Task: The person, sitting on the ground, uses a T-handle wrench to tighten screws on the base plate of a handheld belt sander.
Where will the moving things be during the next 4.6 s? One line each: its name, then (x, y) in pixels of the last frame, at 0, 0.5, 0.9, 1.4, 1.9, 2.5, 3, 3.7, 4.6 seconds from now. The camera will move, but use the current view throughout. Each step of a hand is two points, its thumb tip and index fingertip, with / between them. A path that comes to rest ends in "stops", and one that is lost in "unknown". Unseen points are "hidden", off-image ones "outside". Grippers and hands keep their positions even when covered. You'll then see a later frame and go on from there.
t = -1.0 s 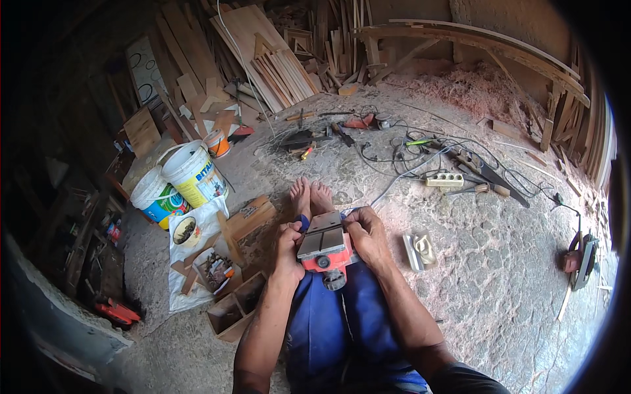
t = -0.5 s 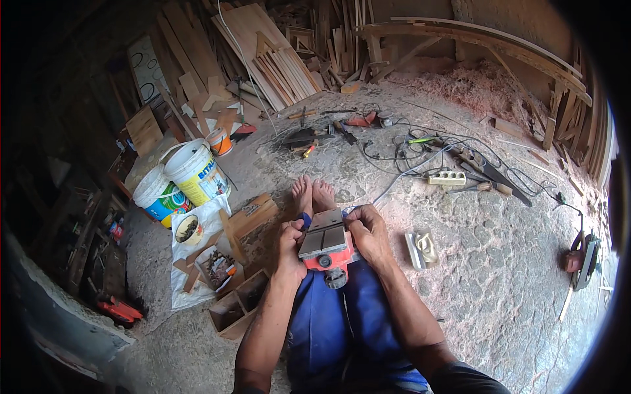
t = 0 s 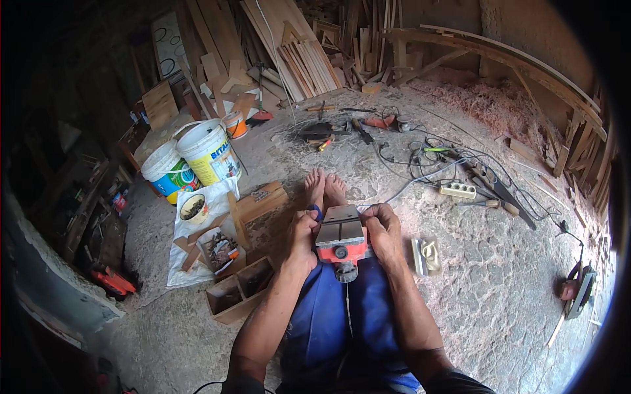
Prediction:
red handheld sander with metal base plate: (341, 239) (344, 239) (344, 235) (327, 240) (313, 241) (334, 258) stops
dark metal T-handle wrench: hidden hidden hidden hidden hidden (453, 347) (503, 233) (381, 262) (374, 261)
left hand: (313, 222)/(312, 217) (316, 222)/(315, 216) (308, 221)/(309, 219) (296, 224)/(317, 222) (297, 228)/(307, 232) (331, 247)/(321, 247) (337, 250)/(329, 247) (327, 260)/(318, 242) (328, 262)/(319, 240)
right hand: (368, 220)/(364, 218) (376, 211)/(372, 208) (371, 207)/(365, 211) (340, 186)/(341, 188) (416, 319)/(414, 313) (453, 333)/(459, 333) (514, 250)/(509, 231) (413, 271)/(398, 261) (406, 268)/(390, 260)

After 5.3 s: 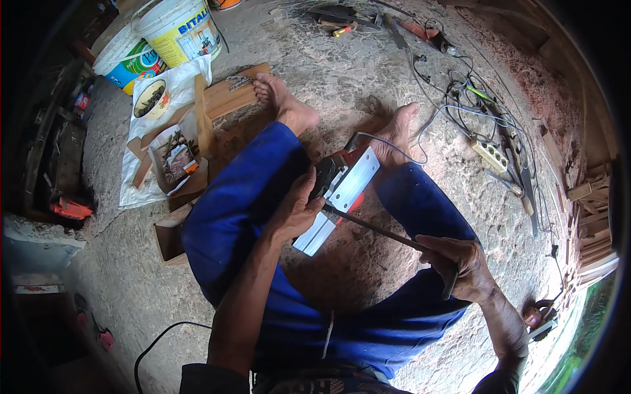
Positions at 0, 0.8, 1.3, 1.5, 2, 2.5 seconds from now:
dark metal T-handle wrench: (392, 235) (391, 253) (392, 245) (395, 245) (398, 253) (393, 256)
right hand: (429, 258)/(421, 238) (427, 283)/(415, 264) (427, 272)/(419, 252) (429, 266)/(421, 247) (430, 281)/(421, 264) (426, 288)/(414, 267)

